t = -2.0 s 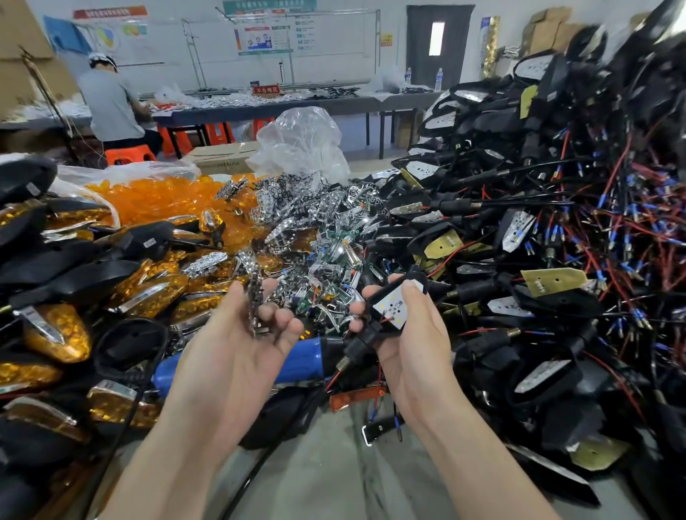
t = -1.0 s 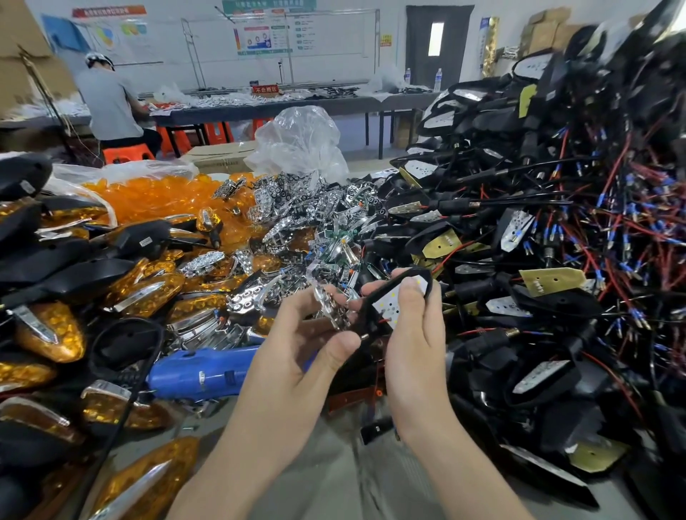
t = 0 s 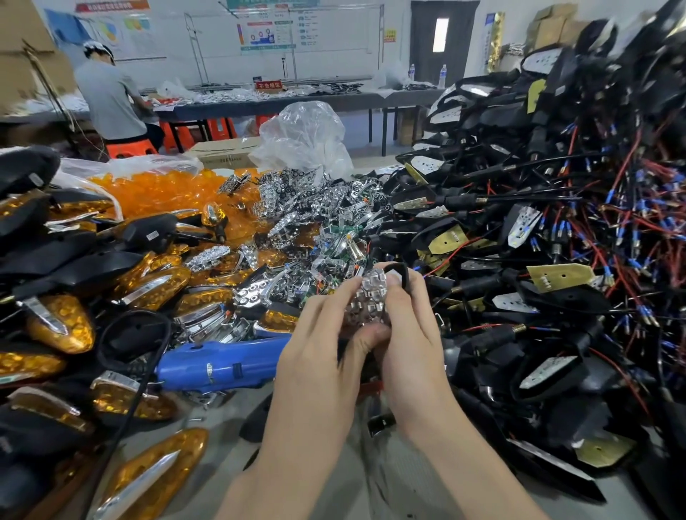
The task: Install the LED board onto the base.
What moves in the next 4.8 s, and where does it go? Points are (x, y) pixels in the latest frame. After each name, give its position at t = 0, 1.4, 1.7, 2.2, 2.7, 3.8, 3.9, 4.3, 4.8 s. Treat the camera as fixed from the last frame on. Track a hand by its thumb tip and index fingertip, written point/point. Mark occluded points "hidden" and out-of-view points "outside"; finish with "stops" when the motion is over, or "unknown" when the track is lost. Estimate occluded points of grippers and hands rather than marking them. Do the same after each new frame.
black lamp base with wire: (390, 292) (387, 307) (386, 308) (387, 310) (419, 301) (423, 304) (422, 304) (422, 305) (427, 303)
chrome LED reflector board: (368, 300) (390, 297) (389, 299) (389, 301) (438, 285) (439, 287) (438, 287) (438, 287) (445, 286)
left hand: (383, 320)/(366, 276) (372, 321)/(381, 319) (373, 326)/(384, 320) (372, 329)/(381, 321) (374, 354)/(393, 341) (378, 360)/(393, 355) (380, 360)/(393, 362) (377, 357)/(391, 370) (380, 351)/(404, 360)
right hand: (379, 281)/(364, 278) (383, 275)/(376, 270) (377, 276)/(371, 271) (371, 283)/(364, 275) (426, 262)/(429, 251) (427, 265)/(431, 252) (424, 264)/(430, 250) (425, 264)/(431, 250) (439, 267)/(440, 252)

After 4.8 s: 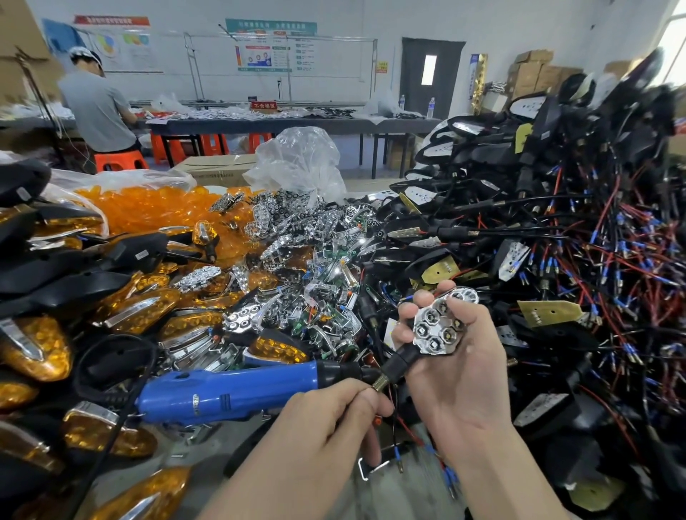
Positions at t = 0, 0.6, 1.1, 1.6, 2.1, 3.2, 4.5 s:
black lamp base with wire: (424, 339) (421, 341) (420, 340) (410, 342) (378, 358) (374, 362) (371, 362)
chrome LED reflector board: (442, 322) (437, 324) (436, 322) (426, 324) (377, 345) (370, 350) (366, 352)
left hand: (377, 387)/(401, 397) (372, 382)/(394, 398) (365, 378)/(389, 409) (354, 382)/(393, 374) (371, 357)/(383, 368) (360, 353)/(367, 356) (366, 359)/(385, 357)
right hand: (436, 302)/(437, 288) (432, 307)/(433, 290) (427, 294)/(430, 285) (412, 295)/(416, 282) (367, 323)/(352, 312) (372, 307)/(348, 327) (376, 311)/(344, 333)

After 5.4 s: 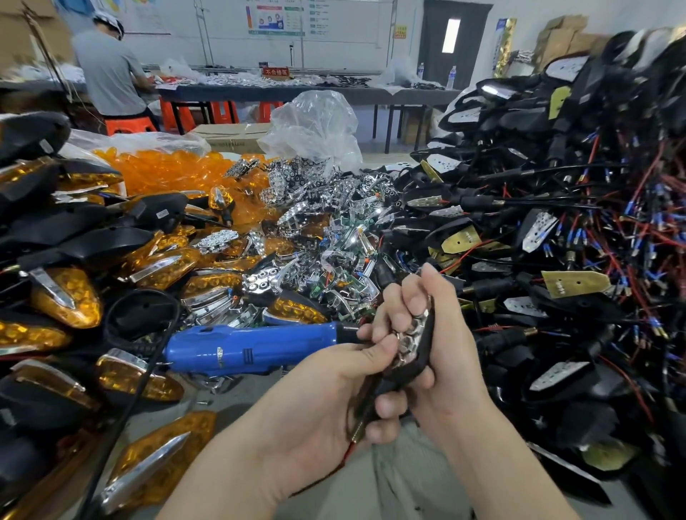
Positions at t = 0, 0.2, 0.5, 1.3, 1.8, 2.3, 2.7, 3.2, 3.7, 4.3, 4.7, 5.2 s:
black lamp base with wire: (414, 352) (421, 355) (422, 353) (378, 329) (387, 322) (386, 320) (381, 320) (386, 315) (383, 314) (426, 316) (425, 316) (402, 280)
chrome LED reflector board: (411, 336) (419, 339) (421, 338) (376, 318) (386, 312) (385, 310) (380, 310) (385, 308) (381, 307) (435, 303) (431, 304) (409, 268)
left hand: (401, 343)/(412, 366) (413, 354)/(431, 376) (414, 351)/(434, 371) (370, 309)/(387, 276) (394, 326)/(412, 334) (393, 323)/(403, 314) (380, 322)/(394, 293) (397, 319)/(406, 307) (400, 323)/(405, 312) (281, 257)/(287, 251) (292, 285)/(301, 276) (237, 243)/(245, 246)

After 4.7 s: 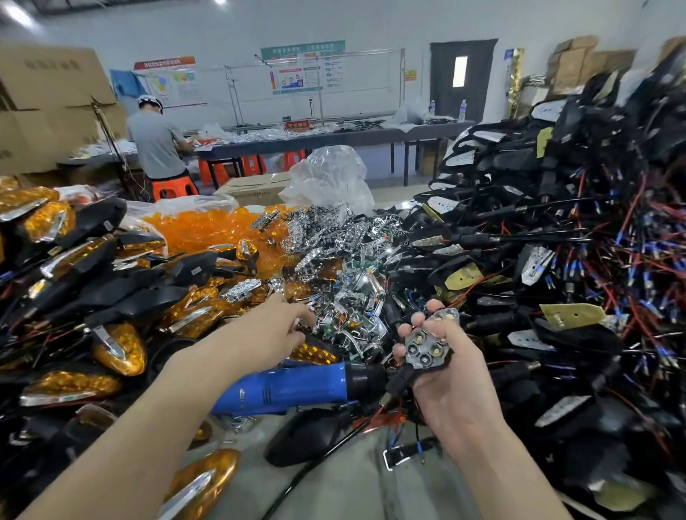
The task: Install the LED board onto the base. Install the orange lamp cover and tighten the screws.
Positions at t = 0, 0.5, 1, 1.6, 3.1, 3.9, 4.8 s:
black lamp base with wire: (424, 355) (400, 322) (385, 295) (386, 299) (390, 319) (367, 319) (350, 320)
chrome LED reflector board: (429, 343) (405, 311) (386, 285) (388, 288) (385, 317) hidden hidden
orange lamp cover: hidden hidden hidden (301, 247) (334, 344) (344, 325) (353, 325)
left hand: (306, 329)/(315, 320) (258, 294)/(266, 295) (308, 287)/(287, 296) (289, 240)/(295, 236) (364, 362)/(352, 326) (362, 352)/(360, 313) (355, 342)/(358, 304)
right hand: (415, 324)/(422, 304) (394, 290)/(397, 273) (378, 268)/(370, 265) (380, 271)/(378, 267) (379, 317)/(368, 282) (339, 324)/(336, 293) (370, 294)/(337, 294)

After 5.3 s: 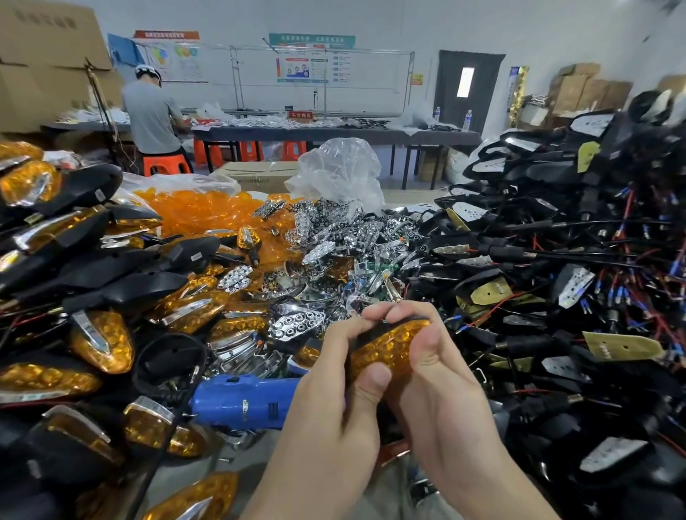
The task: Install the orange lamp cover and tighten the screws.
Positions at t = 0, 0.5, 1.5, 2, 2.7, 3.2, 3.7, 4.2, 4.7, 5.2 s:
black lamp base with wire: (384, 341) hidden hidden hidden (436, 353) (441, 358) (435, 355) (434, 358) (432, 359) (420, 361)
orange lamp cover: (387, 352) hidden hidden hidden (444, 339) (445, 343) (440, 342) (439, 343) (437, 343) (420, 346)

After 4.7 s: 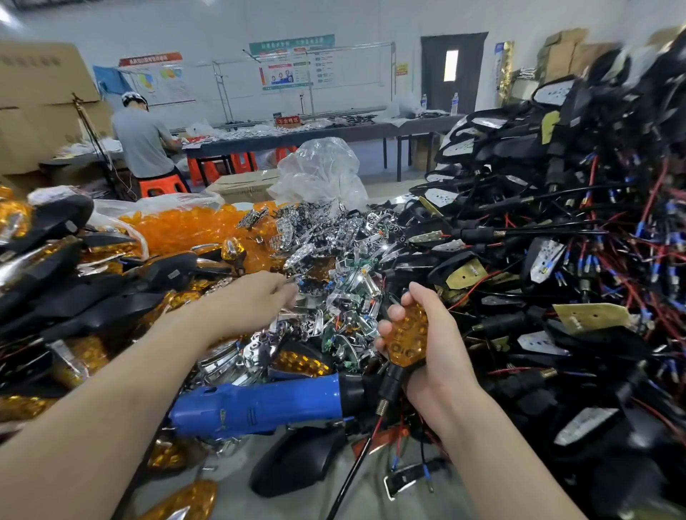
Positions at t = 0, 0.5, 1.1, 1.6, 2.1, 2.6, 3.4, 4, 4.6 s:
black lamp base with wire: (404, 350) (389, 354) (381, 351) (366, 349) (377, 348) (379, 351) (386, 350) (385, 360) (387, 364)
orange lamp cover: (407, 333) (388, 339) (374, 338) (349, 348) (365, 341) (367, 338) (371, 340) (380, 348) (384, 347)
chrome trim strip: hidden (319, 325) (340, 328) (330, 336) (335, 348) (342, 330) (350, 334) (361, 339) (369, 347)
left hand: (296, 284)/(289, 309) (327, 336)/(352, 357) (347, 346)/(349, 319) (325, 342)/(338, 323) (315, 342)/(344, 332) (330, 359)/(332, 316) (350, 364)/(349, 318) (364, 372)/(364, 325) (374, 379)/(379, 328)
right hand: (401, 283)/(401, 303) (386, 282)/(372, 304) (381, 293)/(361, 296) (335, 329)/(337, 307) (350, 327)/(353, 304) (379, 295)/(362, 295) (383, 295)/(364, 296) (382, 294)/(364, 297) (387, 286)/(369, 305)

